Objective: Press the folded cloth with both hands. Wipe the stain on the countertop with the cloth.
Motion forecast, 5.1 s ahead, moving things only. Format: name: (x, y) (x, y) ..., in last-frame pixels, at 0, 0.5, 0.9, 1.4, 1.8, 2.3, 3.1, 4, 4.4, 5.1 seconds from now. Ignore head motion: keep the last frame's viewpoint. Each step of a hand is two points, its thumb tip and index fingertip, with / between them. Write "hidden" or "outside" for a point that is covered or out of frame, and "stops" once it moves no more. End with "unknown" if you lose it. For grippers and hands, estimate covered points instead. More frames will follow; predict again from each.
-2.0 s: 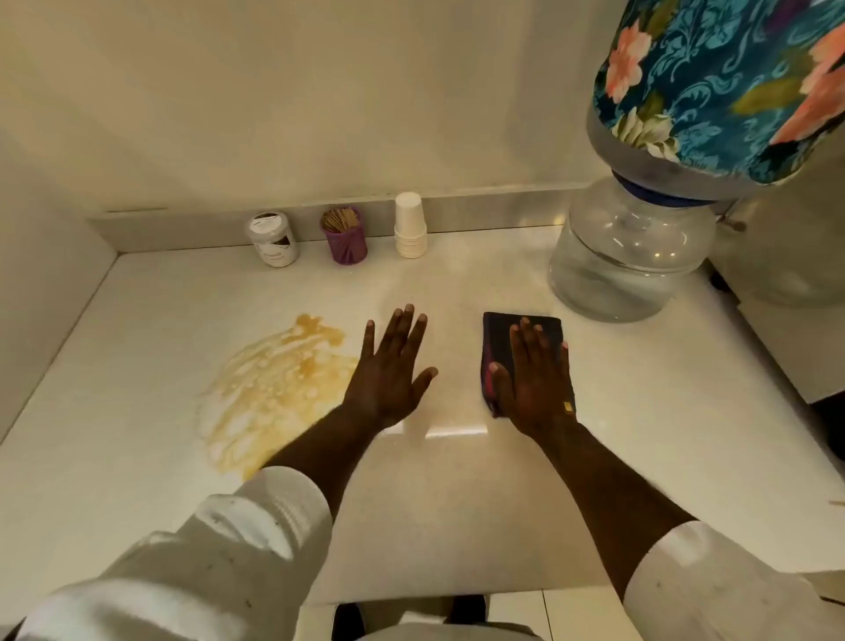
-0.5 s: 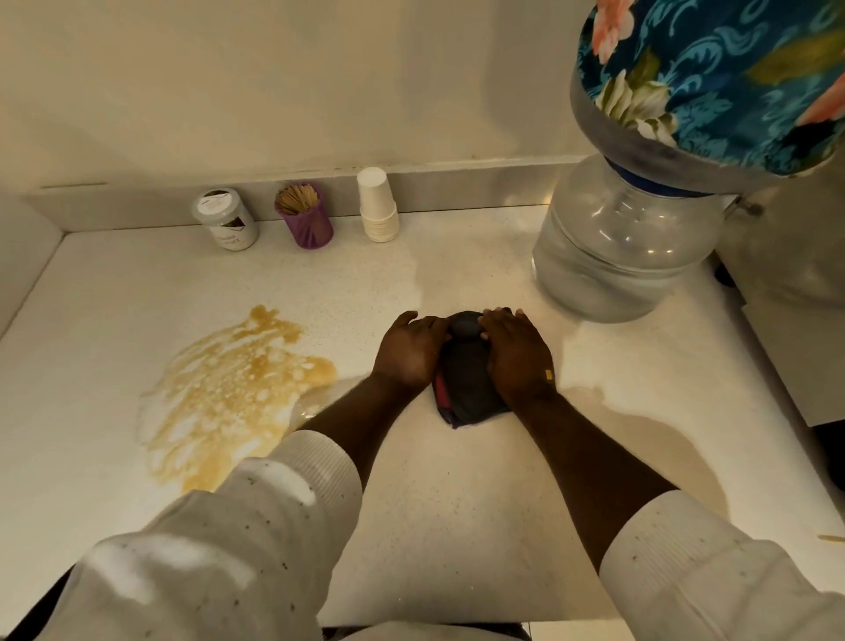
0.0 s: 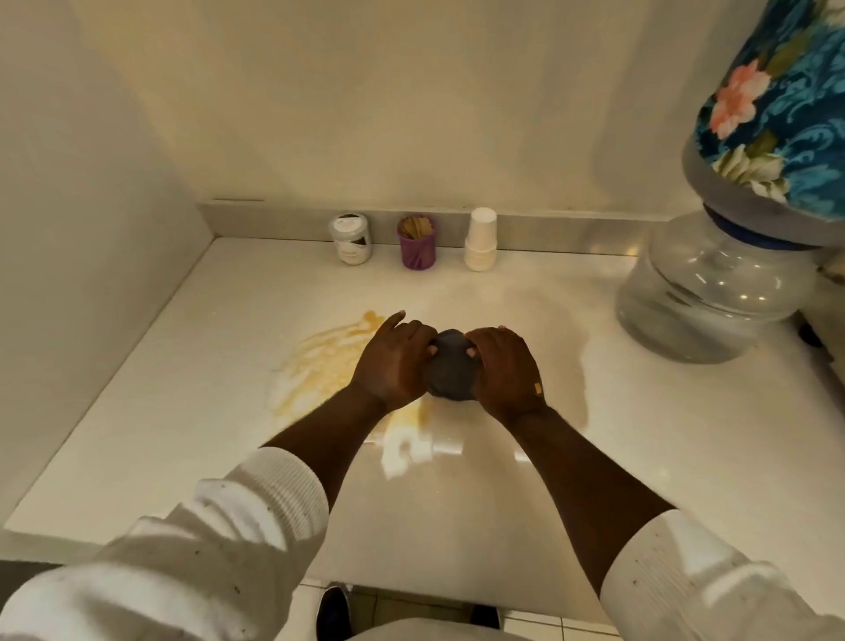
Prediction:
dark grey folded cloth with red stripe: (453, 365) (318, 376) (334, 351) (351, 342) (358, 342) (356, 333) (348, 333) (313, 364) (286, 435) (416, 393)
left hand: (425, 346)/(427, 343) (301, 342)/(308, 340) (321, 327)/(325, 319) (331, 325)/(337, 305) (288, 334)/(284, 304) (278, 337)/(279, 310) (262, 338)/(261, 311) (236, 363)/(235, 336) (256, 368)/(254, 339) (295, 357)/(294, 329)
right hand: (476, 359)/(471, 342) (350, 360)/(350, 348) (360, 338)/(361, 325) (360, 334)/(374, 311) (337, 338)/(366, 311) (334, 332)/(363, 304) (323, 333)/(346, 304) (291, 363)/(312, 332) (265, 438)/(284, 396) (390, 386)/(417, 355)

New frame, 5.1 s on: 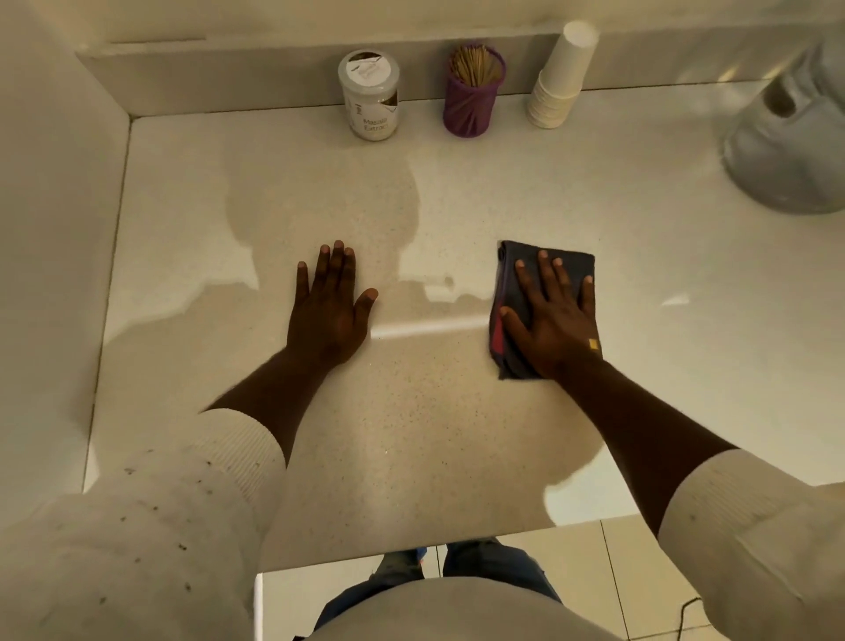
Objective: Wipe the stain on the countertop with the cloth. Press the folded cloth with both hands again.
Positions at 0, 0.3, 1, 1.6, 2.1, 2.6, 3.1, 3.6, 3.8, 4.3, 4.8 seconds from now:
dark grey folded cloth with red stripe: (544, 311) (524, 287) (505, 375) (523, 285) (428, 249) (338, 344) (451, 380) (549, 347) (572, 339) stops
left hand: (369, 294)/(346, 253) (371, 292)/(345, 251) (380, 318)/(352, 271) (333, 322)/(292, 276) (317, 315)/(277, 270) (296, 311)/(263, 272) (405, 370)/(391, 318) (506, 345)/(495, 295) (538, 330)/(525, 286) (549, 313)/(529, 278) (539, 307)/(530, 295)
right hand: (507, 307)/(526, 261) (486, 286)/(503, 241) (473, 376)/(484, 322) (485, 285)/(499, 238) (392, 255)/(401, 210) (300, 362)/(308, 305) (413, 387)/(422, 333) (513, 345)/(523, 292) (546, 338)/(549, 286) (596, 316)/(584, 282) (589, 302)/(582, 290)

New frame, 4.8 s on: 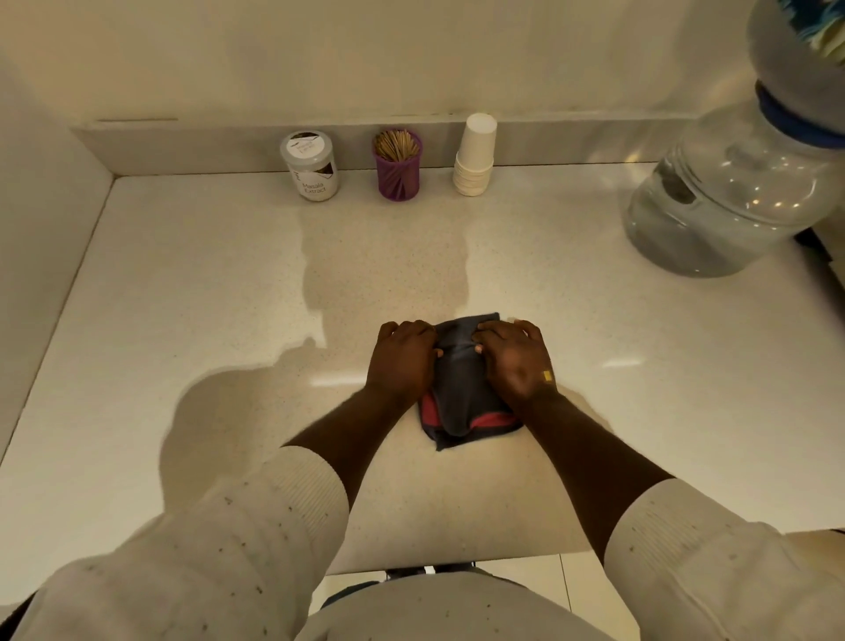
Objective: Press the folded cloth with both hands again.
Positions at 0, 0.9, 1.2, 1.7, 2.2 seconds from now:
dark grey folded cloth with red stripe: (463, 379) (479, 374) (549, 347) (583, 319) (581, 315)
left hand: (434, 348)/(432, 338) (446, 336)/(449, 331) (522, 310)/(524, 306) (562, 290)/(556, 278) (571, 301)/(553, 265)
right hand: (485, 347)/(481, 336) (510, 345)/(502, 330) (588, 322)/(575, 299) (603, 292)/(595, 268) (580, 303)/(590, 267)

